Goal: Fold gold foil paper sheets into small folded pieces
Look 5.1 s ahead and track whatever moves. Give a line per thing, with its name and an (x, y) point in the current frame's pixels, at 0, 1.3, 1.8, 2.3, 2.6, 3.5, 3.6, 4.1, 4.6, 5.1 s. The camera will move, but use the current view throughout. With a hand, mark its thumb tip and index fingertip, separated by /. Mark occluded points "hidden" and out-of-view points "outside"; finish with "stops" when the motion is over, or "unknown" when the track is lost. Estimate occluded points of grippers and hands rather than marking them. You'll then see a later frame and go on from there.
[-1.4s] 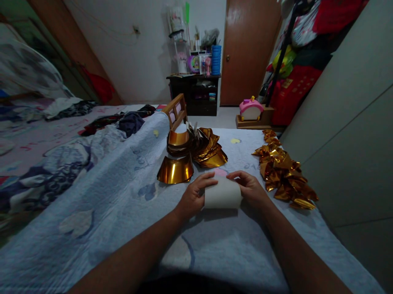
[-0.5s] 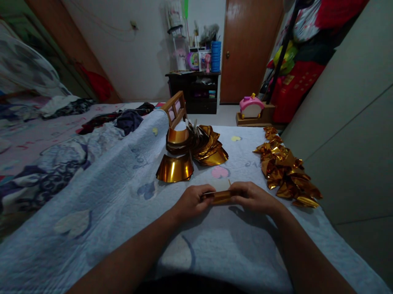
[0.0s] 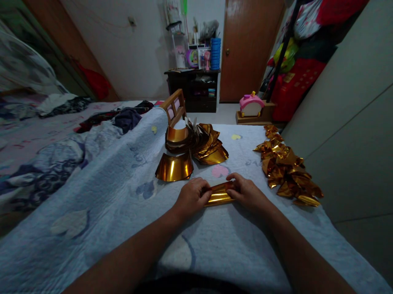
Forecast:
left hand: (210, 192)/(210, 194) (215, 188)/(212, 187) (214, 185)/(213, 188) (213, 185)/(214, 188) (213, 186)/(213, 190) (213, 185)/(212, 191) (213, 185)/(212, 191) (211, 187)/(210, 188) stops
right hand: (229, 191)/(225, 183) (230, 184)/(230, 186) (230, 183)/(232, 186) (229, 184)/(234, 187) (229, 184)/(234, 187) (230, 183)/(233, 186) (231, 182)/(232, 186) (230, 184)/(230, 189) stops

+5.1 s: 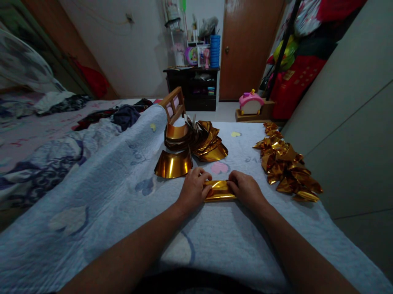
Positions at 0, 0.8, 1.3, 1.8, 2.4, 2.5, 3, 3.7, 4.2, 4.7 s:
left hand: (210, 184)/(211, 182) (215, 194)/(218, 192) (217, 198)/(222, 192) (218, 201)/(223, 190) (216, 204)/(222, 190) (216, 205)/(222, 190) (214, 204)/(221, 189) (215, 207)/(214, 201) (214, 198)/(215, 201) (213, 197)/(212, 200)
right hand: (229, 182)/(229, 184) (230, 183)/(229, 184) (229, 182)/(224, 183) (224, 192)/(220, 192) (219, 197)/(221, 182) (222, 198)/(224, 179) (239, 199)/(232, 175) (224, 201)/(223, 201) (227, 198)/(224, 202) (229, 193)/(228, 200)

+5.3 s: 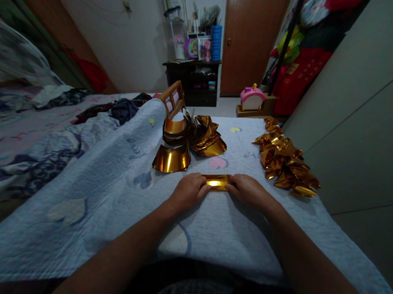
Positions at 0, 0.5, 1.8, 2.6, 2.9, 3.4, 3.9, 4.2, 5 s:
left hand: (210, 185)/(205, 190) (207, 184)/(204, 189) (207, 184)/(203, 187) (213, 194)/(215, 193) (213, 195)/(215, 194) (214, 195)/(216, 194) (211, 188)/(214, 190) (207, 185)/(208, 187) (206, 186)/(206, 185)
right hand: (228, 185)/(229, 190) (228, 185)/(231, 189) (229, 185)/(229, 188) (229, 186)/(230, 188) (232, 186)/(233, 186) (229, 178)/(226, 179) (218, 184)/(217, 183) (214, 184)/(216, 183) (220, 186)/(222, 165)

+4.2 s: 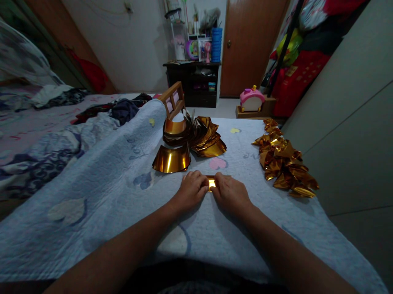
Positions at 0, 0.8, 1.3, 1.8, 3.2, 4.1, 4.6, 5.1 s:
gold foil paper sheet with white back: (212, 184) (216, 183) (219, 183) (216, 184) (217, 177) (215, 173) stops
left hand: (207, 186)/(207, 188) (205, 187)/(206, 186) (206, 186)/(208, 186) (209, 189)/(210, 188) (206, 178)/(209, 179) (206, 180)/(210, 179) (206, 181)/(212, 179) (209, 182)/(210, 171)
right hand: (214, 184)/(216, 183) (219, 187)/(221, 166) (235, 184)/(229, 168) (223, 190)/(222, 192) (234, 168)/(233, 172) (228, 173)/(230, 170) (230, 174)/(231, 165) (228, 178)/(228, 169)

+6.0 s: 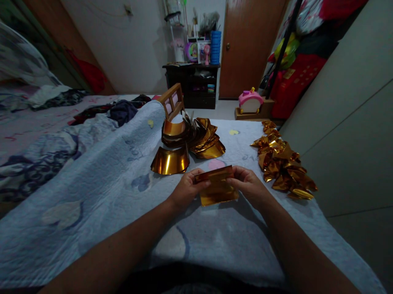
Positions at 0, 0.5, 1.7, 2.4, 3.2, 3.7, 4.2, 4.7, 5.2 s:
gold foil paper sheet with white back: (217, 185) (219, 186) (215, 176) (217, 179) (218, 177) (217, 186) (216, 188) stops
left hand: (212, 183)/(206, 182) (212, 182)/(212, 180) (210, 177)/(209, 176) (214, 195)/(219, 180) (211, 181)/(207, 179) (210, 178)/(208, 176) (208, 184)/(213, 175) (207, 185)/(212, 178) (212, 190)/(217, 191)
right hand: (225, 180)/(227, 178) (226, 179)/(228, 177) (228, 177)/(226, 174) (225, 178)/(221, 180) (233, 168)/(233, 163) (226, 177)/(225, 170) (226, 181)/(223, 175) (228, 181)/(223, 171) (223, 195)/(220, 192)

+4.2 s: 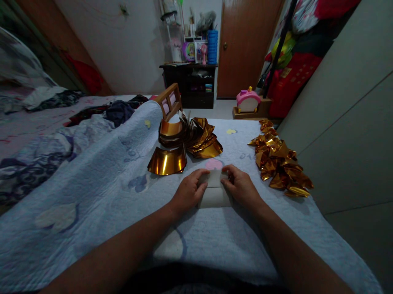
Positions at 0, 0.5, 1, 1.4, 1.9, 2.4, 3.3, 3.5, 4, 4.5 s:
left hand: (205, 184)/(210, 174) (204, 184)/(210, 178) (210, 189)/(215, 190) (210, 191)/(215, 192) (213, 206)/(214, 191) (211, 194)/(210, 196) (208, 186)/(208, 185) (206, 183)/(206, 182) (206, 185)/(198, 184) (209, 186)/(207, 184)
right hand: (224, 180)/(221, 174) (226, 181)/(221, 170) (220, 194)/(218, 192) (223, 202)/(217, 195) (221, 194)/(218, 192) (222, 193)/(221, 194) (224, 186)/(223, 187) stops

